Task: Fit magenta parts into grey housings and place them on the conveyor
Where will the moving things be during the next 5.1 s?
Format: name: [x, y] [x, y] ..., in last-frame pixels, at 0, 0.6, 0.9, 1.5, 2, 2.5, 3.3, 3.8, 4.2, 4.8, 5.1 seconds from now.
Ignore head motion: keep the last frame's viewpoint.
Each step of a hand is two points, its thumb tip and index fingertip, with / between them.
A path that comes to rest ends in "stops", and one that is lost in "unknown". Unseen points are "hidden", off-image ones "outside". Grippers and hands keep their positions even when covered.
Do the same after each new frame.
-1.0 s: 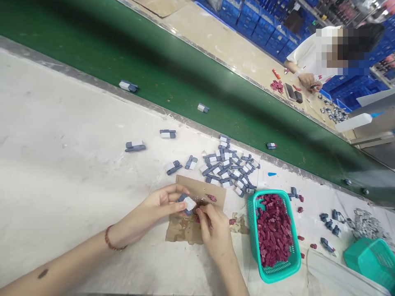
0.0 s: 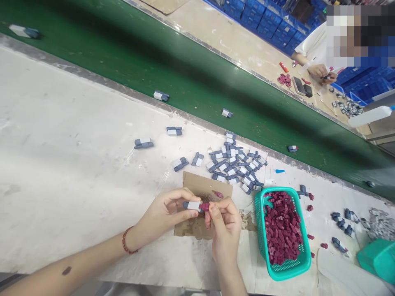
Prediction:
grey housing with white label: [193, 206] [200, 212] [223, 151] [318, 150] stops
grey housing with white label: [161, 96] [161, 96] [161, 96] [203, 115] hidden hidden [187, 151] stops
grey housing with white label: [227, 113] [227, 113] [227, 113] [227, 113] [227, 113] [287, 145] [190, 192] [187, 197] [192, 207] [188, 209] [193, 213]
small magenta part: [205, 207] [214, 216] [238, 156] [269, 127] stops
small magenta part: hidden hidden hidden hidden [319, 228] [335, 248] [209, 208] [207, 201] [208, 211] [196, 209] [203, 214]
left hand: [198, 214]/[198, 204] [208, 217]/[210, 213] [231, 154]/[230, 151] [210, 115]/[200, 112] [244, 136]/[240, 134] [271, 144]/[273, 139] [195, 194]/[193, 185] [192, 199]/[193, 194] [194, 209]/[199, 205] [192, 210]/[198, 208] [196, 214]/[203, 213]
right hand: [212, 202]/[211, 215] [215, 210]/[213, 219] [264, 221]/[257, 211] [270, 216]/[262, 212] [293, 220]/[282, 211] [303, 228]/[290, 223] [209, 201]/[209, 218] [213, 198]/[215, 215] [216, 196]/[216, 213] [203, 196]/[206, 215] [208, 202]/[203, 220]

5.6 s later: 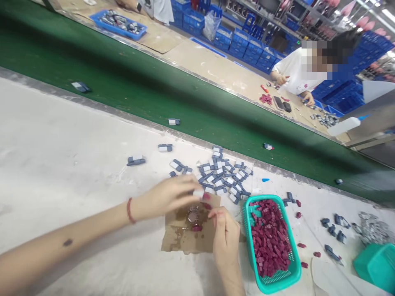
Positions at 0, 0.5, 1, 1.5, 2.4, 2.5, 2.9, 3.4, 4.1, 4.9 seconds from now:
grey housing with white label: [196, 193] [281, 159] stops
grey housing with white label: [174, 122] [192, 125] [182, 139] [174, 199] [167, 206] [166, 210] [166, 216] [168, 217] [184, 221] [223, 132]
grey housing with white label: [81, 87] [81, 87] [81, 87] [81, 87] [81, 87] [81, 87] [81, 87] [81, 87] [81, 87] [164, 136]
small magenta part: [206, 197] [220, 135] [220, 135] [220, 135] [220, 135] [220, 135] [220, 135] [220, 135] [220, 135] hidden
small magenta part: hidden hidden [266, 225] [191, 218] [186, 209] [187, 211] [174, 212] [172, 214] [196, 222] [231, 136]
left hand: [200, 194]/[203, 196] [201, 129]/[197, 124] [187, 130]/[190, 136] [182, 202]/[184, 192] [180, 209]/[179, 219] [180, 209]/[177, 225] [180, 214]/[178, 232] [182, 216]/[179, 232] [183, 227]/[189, 222] [200, 137]/[203, 129]
right hand: [221, 212]/[209, 224] [263, 224]/[258, 218] [264, 222]/[259, 214] [200, 220]/[193, 218] [200, 217]/[195, 218] [201, 217]/[197, 217] [190, 222]/[186, 219] [188, 225]/[183, 222] [226, 227]/[219, 227] [263, 232]/[261, 232]

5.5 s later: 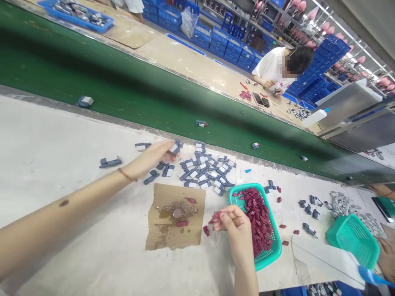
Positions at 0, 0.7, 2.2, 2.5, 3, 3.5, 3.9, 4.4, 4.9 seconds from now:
grey housing with white label: [176, 148] [153, 194] [146, 205] [146, 207] [155, 206] [156, 170] [159, 123] [170, 129] [170, 129]
grey housing with white label: [85, 102] [85, 102] [85, 102] [85, 102] [85, 102] [85, 102] [85, 102] [197, 132] [144, 182]
small magenta part: [217, 217] [179, 211] [173, 219] [172, 221] [173, 216] [164, 172] [163, 123] [201, 137] [233, 149]
small magenta part: hidden hidden hidden hidden hidden hidden hidden [243, 212] [193, 209]
left hand: [177, 142]/[178, 151] [162, 202]/[160, 196] [159, 203]/[168, 209] [161, 202]/[169, 212] [163, 208]/[160, 229] [160, 176]/[162, 167] [170, 126]/[171, 119] [190, 130]/[196, 131] [163, 182]/[165, 175]
right hand: [221, 211]/[220, 214] [178, 210]/[174, 222] [171, 212]/[164, 218] [170, 213]/[162, 221] [171, 214]/[164, 219] [244, 209]/[238, 206] [243, 212]/[240, 212] [246, 212]/[240, 205] [192, 208]/[195, 211]

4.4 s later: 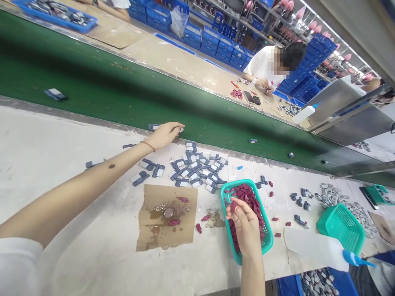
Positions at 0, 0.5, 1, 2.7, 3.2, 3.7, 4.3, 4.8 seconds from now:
grey housing with white label: [180, 129] [120, 179] [114, 196] [161, 119] [174, 123] [190, 128] stops
grey housing with white label: [56, 95] [56, 95] [56, 95] [56, 95] [105, 126] [161, 161] [131, 206] [109, 182]
small magenta part: [177, 128] [223, 138] stops
small magenta part: [233, 206] [179, 207] [158, 211] [172, 120] [181, 123] [195, 127] stops
small magenta part: hidden hidden hidden hidden hidden [247, 217] [170, 199] [148, 208]
left hand: [179, 129]/[186, 129] [149, 180]/[153, 174] [147, 197]/[144, 194] [166, 120]/[168, 120] unknown
right hand: [235, 206]/[230, 200] [181, 206]/[185, 208] [169, 208]/[169, 218] [236, 202]/[234, 197] [224, 219]/[228, 215] [235, 211]/[230, 206] [186, 192]/[186, 189] [168, 205]/[160, 210]

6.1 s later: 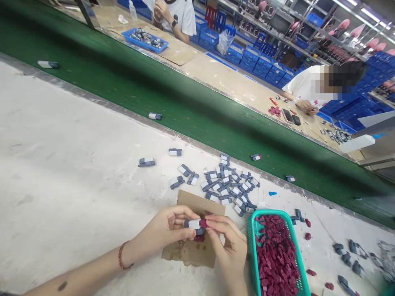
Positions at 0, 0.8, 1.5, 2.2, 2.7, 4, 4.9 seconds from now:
grey housing with white label: [193, 224] [224, 154] [283, 172] stops
grey housing with white label: [156, 116] [156, 116] [184, 126] [178, 206] [189, 213] [216, 197] [221, 140]
grey housing with white label: [48, 64] [48, 64] [48, 64] [48, 64] [48, 64] [48, 64] [149, 111]
small magenta part: [203, 224] [234, 157] [288, 175] stops
small magenta part: hidden hidden [262, 256] [192, 231] [202, 224] [224, 199] [226, 140]
left hand: [200, 234]/[197, 223] [215, 153]/[213, 149] [186, 129]/[185, 127] [188, 207]/[188, 198] [190, 215]/[193, 210] [203, 195]/[204, 192] [156, 113]/[153, 111]
right hand: [209, 227]/[202, 225] [262, 230]/[254, 225] [244, 232]/[242, 234] [198, 225]/[196, 238] [204, 220]/[202, 231] [242, 227]/[235, 220] [262, 229]/[259, 224]

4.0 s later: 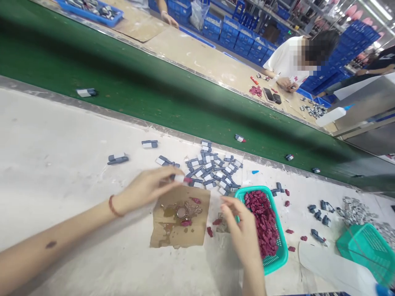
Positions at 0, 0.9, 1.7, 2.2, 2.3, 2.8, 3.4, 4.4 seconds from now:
grey housing with white label: [177, 178] [180, 119] stops
grey housing with white label: [86, 92] [99, 94] [159, 197] [161, 199] [162, 200] [167, 209] [167, 212] [175, 120]
small magenta part: [188, 180] [188, 119] [188, 119] [188, 119] [188, 119] [188, 119] [188, 119] hidden
small magenta part: hidden [245, 199] [179, 212] [179, 209] [180, 211] [179, 210] [179, 211] [179, 116]
left hand: [182, 181]/[184, 179] [117, 100]/[113, 98] [169, 199]/[169, 195] [169, 203]/[173, 194] [168, 201]/[172, 199] [171, 205]/[168, 220] [173, 213]/[176, 220] [125, 106]/[125, 95]
right hand: [223, 204]/[218, 199] [245, 202]/[242, 199] [180, 212]/[176, 216] [180, 211]/[176, 217] [182, 210]/[177, 214] [179, 209]/[172, 209] [178, 212]/[175, 214] [243, 214]/[239, 212]

